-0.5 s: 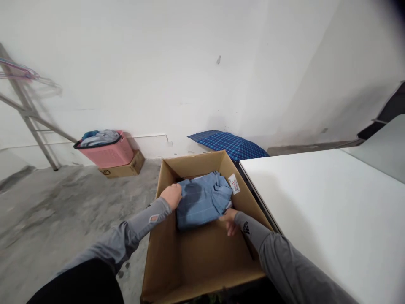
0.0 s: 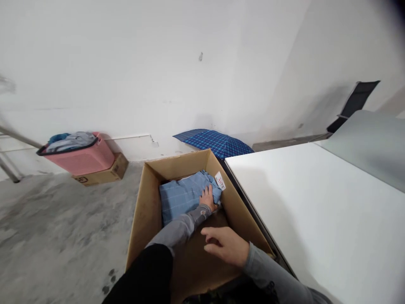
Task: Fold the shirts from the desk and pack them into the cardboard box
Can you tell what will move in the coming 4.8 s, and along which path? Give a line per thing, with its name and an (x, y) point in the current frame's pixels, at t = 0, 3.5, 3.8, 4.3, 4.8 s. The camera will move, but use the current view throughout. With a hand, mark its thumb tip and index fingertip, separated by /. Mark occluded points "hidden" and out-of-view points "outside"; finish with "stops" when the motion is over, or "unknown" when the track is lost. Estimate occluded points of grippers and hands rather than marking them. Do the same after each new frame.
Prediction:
left hand: (217, 205)/(211, 185) outside outside (386, 303)/(371, 291) outside

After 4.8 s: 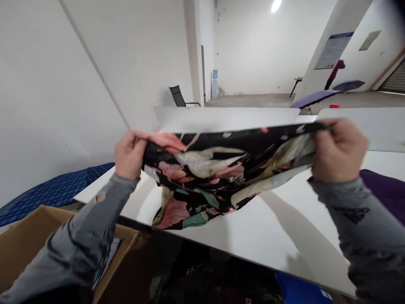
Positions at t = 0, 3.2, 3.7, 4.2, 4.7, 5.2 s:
black floral shirt: (215, 171) (237, 207) (234, 208) (231, 199) (230, 201) (232, 204)
left hand: (148, 139)/(150, 142) (164, 228)/(165, 227) (212, 177)/(215, 174) (223, 147)/(223, 142) (205, 166)/(209, 163) (218, 178)/(219, 168)
right hand: (317, 130)/(311, 125) (349, 250)/(351, 252) (264, 179)/(256, 175) (249, 144)/(249, 139) (254, 177)/(255, 168) (311, 192)/(311, 185)

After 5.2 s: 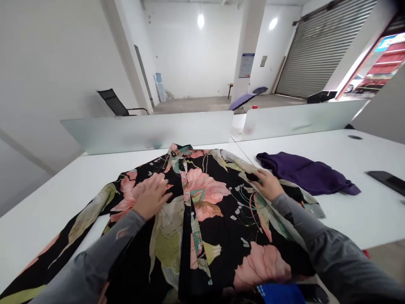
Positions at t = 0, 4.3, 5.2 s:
black floral shirt: (193, 215) (183, 201) (170, 215)
right hand: (254, 180)/(252, 173) (179, 174)/(178, 163) (124, 102)/(124, 99)

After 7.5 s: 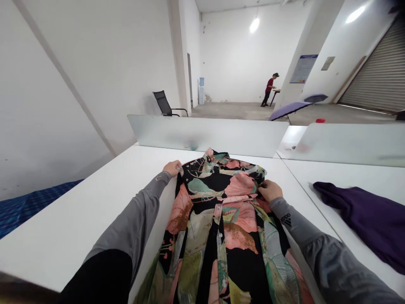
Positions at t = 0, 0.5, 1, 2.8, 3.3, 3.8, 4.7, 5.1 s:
black floral shirt: (220, 224) (221, 229) (221, 229) (228, 289) (224, 206) stops
left hand: (180, 170)/(181, 168) (193, 182)/(195, 175) (191, 201)/(191, 189) outside (194, 173)/(190, 175) (183, 169)/(182, 173) (206, 191)/(206, 182) (188, 210)/(189, 197)
right hand: (260, 187)/(259, 187) (239, 194)/(236, 184) (240, 201)/(235, 191) unknown

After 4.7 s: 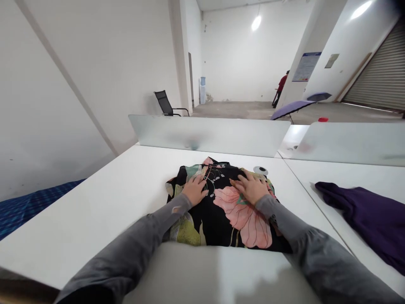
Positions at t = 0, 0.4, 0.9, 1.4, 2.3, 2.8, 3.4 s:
black floral shirt: (223, 207) (223, 207) (221, 221) (220, 222) (226, 220) (198, 215) (198, 229)
left hand: (206, 191)/(207, 182) (187, 209)/(189, 197) (158, 216)/(169, 210) (221, 281)/(228, 268) (274, 290)/(273, 266) (184, 223)/(193, 214) (155, 236)/(159, 231)
right hand: (239, 185)/(238, 177) (257, 194)/(255, 186) (261, 222)/(250, 210) (255, 193)/(256, 186) (280, 223)/(283, 226) unknown

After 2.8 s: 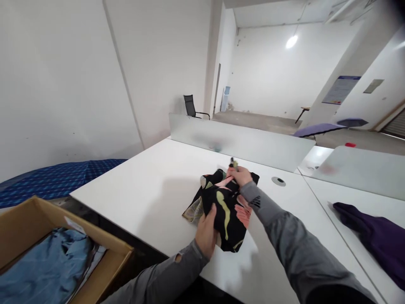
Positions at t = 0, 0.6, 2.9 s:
black floral shirt: (225, 203) (218, 217) outside
left hand: (217, 204)/(221, 201) (189, 211)/(191, 209) (91, 240)/(90, 230)

